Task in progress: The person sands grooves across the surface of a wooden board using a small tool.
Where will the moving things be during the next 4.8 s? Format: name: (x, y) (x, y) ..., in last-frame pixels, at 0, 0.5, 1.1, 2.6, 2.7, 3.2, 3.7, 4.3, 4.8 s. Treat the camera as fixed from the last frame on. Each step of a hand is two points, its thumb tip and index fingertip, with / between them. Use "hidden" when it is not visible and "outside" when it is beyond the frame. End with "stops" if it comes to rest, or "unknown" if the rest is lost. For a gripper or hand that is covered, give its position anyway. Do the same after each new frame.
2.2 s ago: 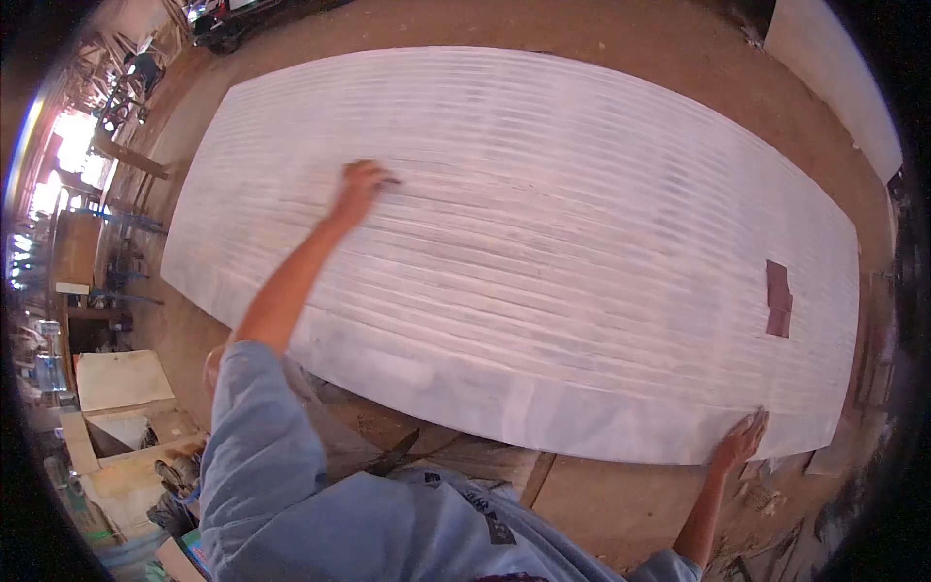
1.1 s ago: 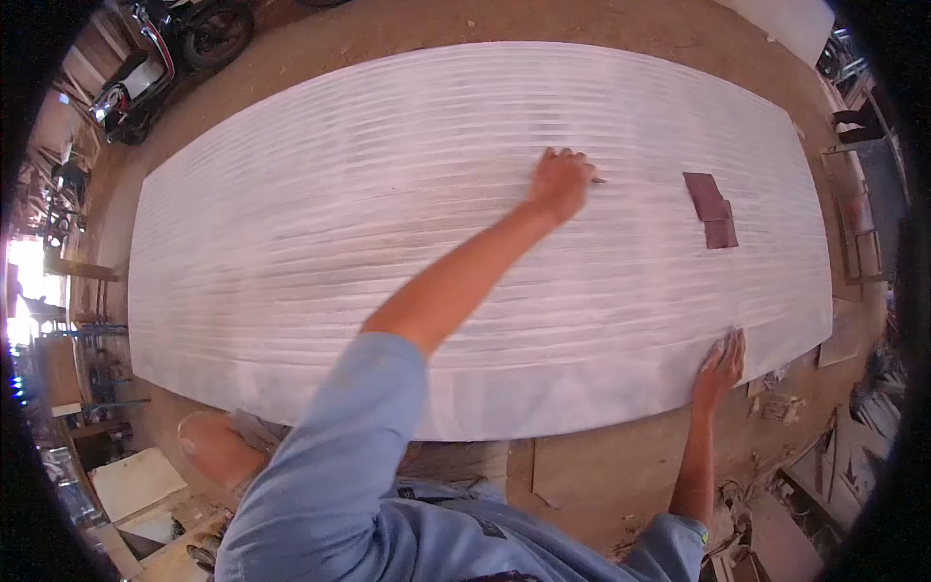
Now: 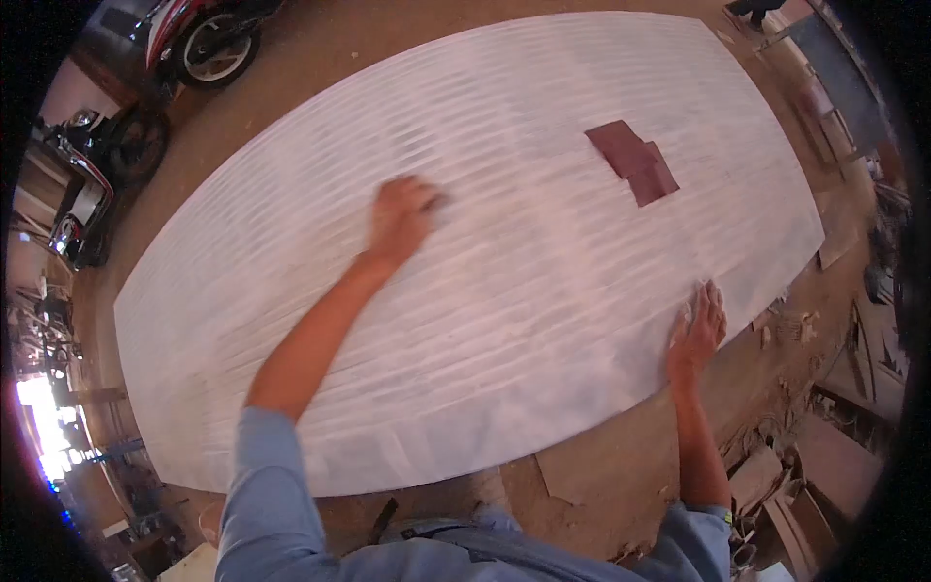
folded maroon sandpaper piece: (435, 199) (313, 263) (242, 394) (225, 314) (190, 339) (270, 292) (351, 244) (326, 241) (179, 335)
left hand: (431, 203)/(438, 201) (319, 263)/(322, 261) (221, 396)/(220, 390) (173, 402)/(164, 400) stops
right hand: (689, 307)/(704, 285) (689, 305)/(697, 283) (686, 314)/(702, 290) (228, 316)/(224, 307) (195, 343)/(192, 338) (275, 297)/(266, 286) (363, 246)/(352, 235) (334, 250)/(323, 237) (183, 336)/(182, 332)

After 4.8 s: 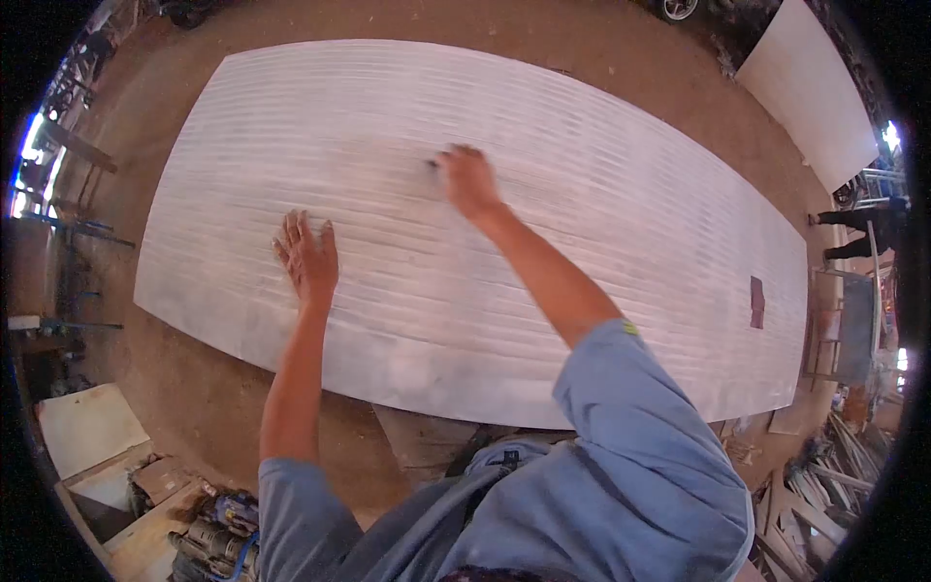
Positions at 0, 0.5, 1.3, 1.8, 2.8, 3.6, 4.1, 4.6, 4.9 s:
folded maroon sandpaper piece: (436, 164) (463, 172) (587, 204) (736, 270) (575, 200) (602, 208) (751, 274) (640, 210) (733, 257)
left hand: (325, 225)/(301, 212) (327, 226)/(305, 208) (529, 290)/(515, 264) (529, 283)/(518, 259) (471, 214)/(444, 196) (469, 214)/(445, 193) (466, 213)/(444, 192) (467, 214)/(445, 193) (469, 225)/(452, 200)
right hand: (446, 171)/(443, 166) (472, 179)/(470, 170) (596, 212)/(589, 206) (741, 275)/(740, 266) (587, 207)/(579, 192) (610, 215)/(602, 207) (751, 277)/(750, 267) (655, 219)/(649, 212) (735, 266)/(732, 255)

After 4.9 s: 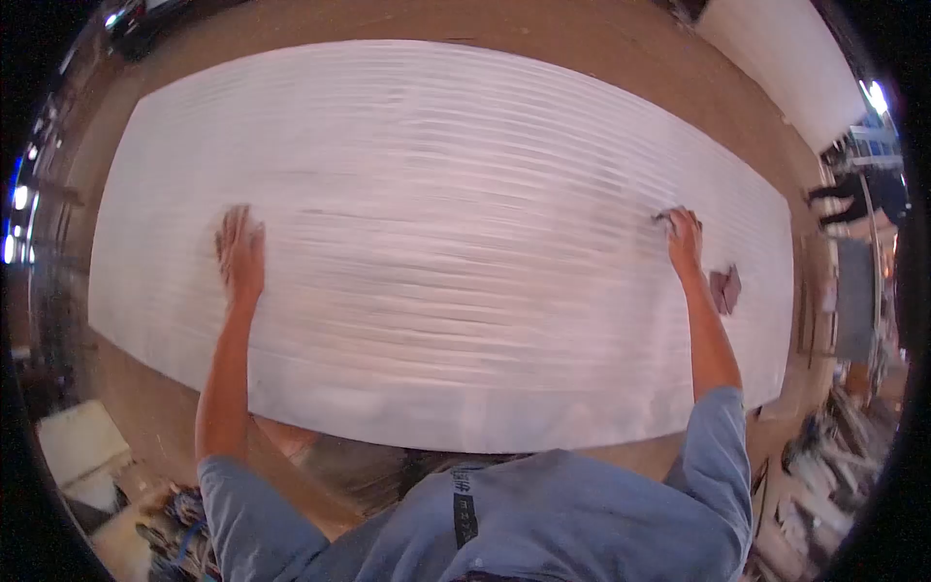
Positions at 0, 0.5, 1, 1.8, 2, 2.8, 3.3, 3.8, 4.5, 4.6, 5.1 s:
folded maroon sandpaper piece: (663, 218) (336, 154) (356, 158) (688, 219) (667, 206) (364, 143) (678, 212) (317, 144) (591, 183) (657, 205) (606, 176)
right hand: (667, 231)/(661, 216) (347, 159)/(345, 157) (369, 166)/(358, 151) (686, 226)/(685, 214) (669, 216)/(668, 204) (378, 150)/(371, 144) (686, 223)/(681, 208) (327, 146)/(320, 135) (607, 189)/(595, 176) (670, 213)/(666, 199) (613, 181)/(607, 168)

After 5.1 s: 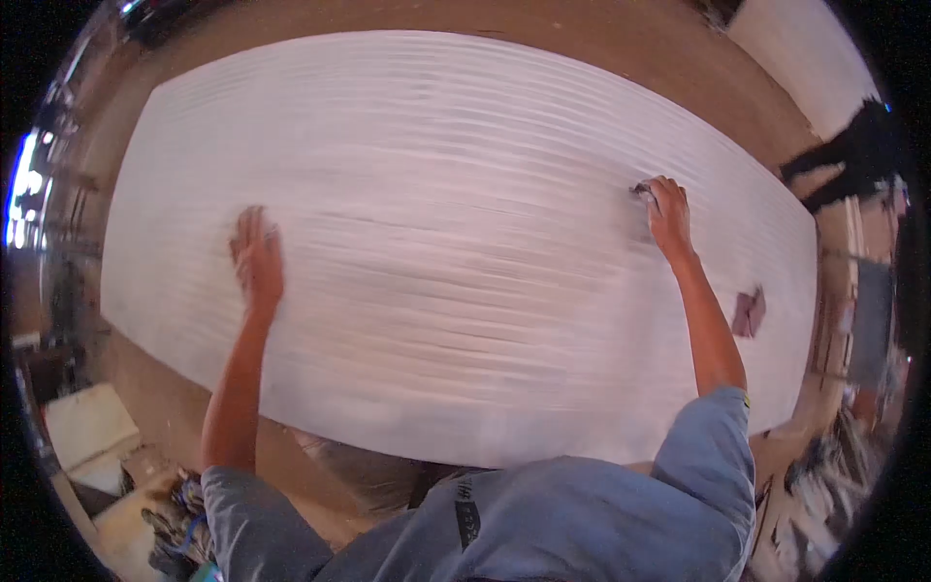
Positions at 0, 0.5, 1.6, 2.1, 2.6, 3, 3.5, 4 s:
folded maroon sandpaper piece: (643, 192) (258, 133) (611, 183) (245, 134) (635, 190) (713, 212) (428, 125) (355, 119)
right hand: (650, 198)/(645, 183) (271, 141)/(265, 133) (621, 194)/(613, 177) (260, 139)/(255, 135) (650, 201)/(638, 183) (718, 219)/(716, 206) (442, 131)/(432, 115) (367, 124)/(360, 114)

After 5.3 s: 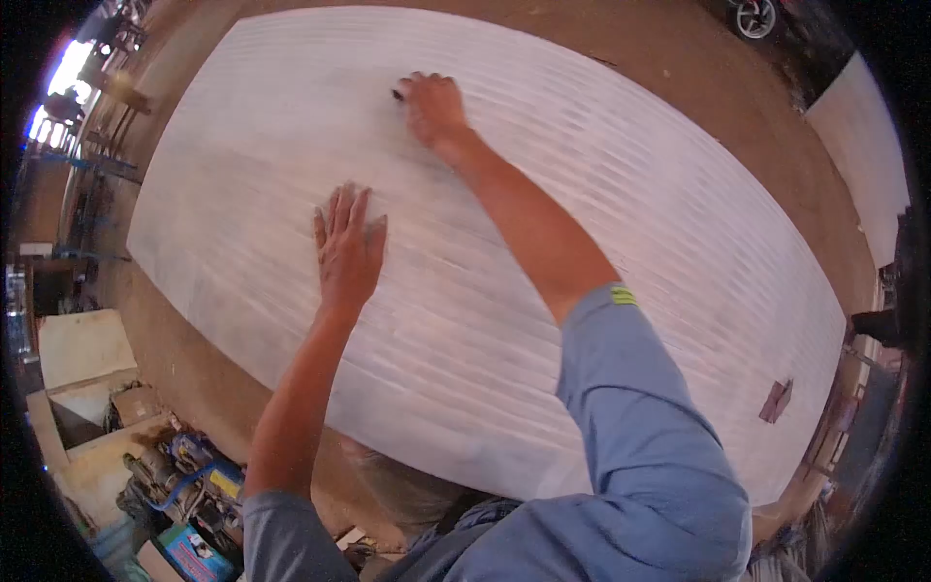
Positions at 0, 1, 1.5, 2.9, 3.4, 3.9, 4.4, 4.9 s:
folded maroon sandpaper piece: (400, 96) (778, 293) (524, 121) (593, 152) (560, 127) (451, 92) (736, 250) (576, 140)
left hand: (380, 219)/(364, 188) (371, 218)/(362, 188) (383, 218)/(369, 186) (381, 218)/(367, 187) (385, 223)/(364, 188) (392, 221)/(367, 186) (411, 222)/(389, 188) (532, 231)/(521, 190)
right hand: (417, 103)/(408, 93) (781, 299)/(782, 290) (541, 134)/(531, 113) (605, 168)/(599, 143) (575, 138)/(564, 116) (465, 98)/(459, 91) (742, 263)/(736, 247) (596, 155)/(590, 144)

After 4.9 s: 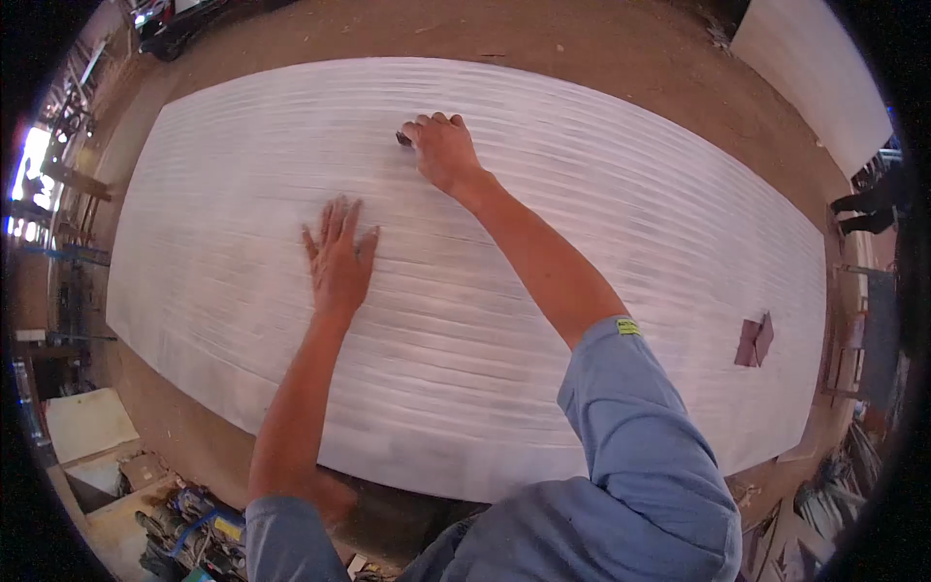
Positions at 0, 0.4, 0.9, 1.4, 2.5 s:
folded maroon sandpaper piece: (404, 138) (671, 202) (691, 211) (616, 184) (758, 239)
right hand: (428, 145)/(422, 137) (680, 213)/(675, 197) (702, 220)/(695, 210) (637, 198)/(627, 186) (762, 247)/(760, 235)

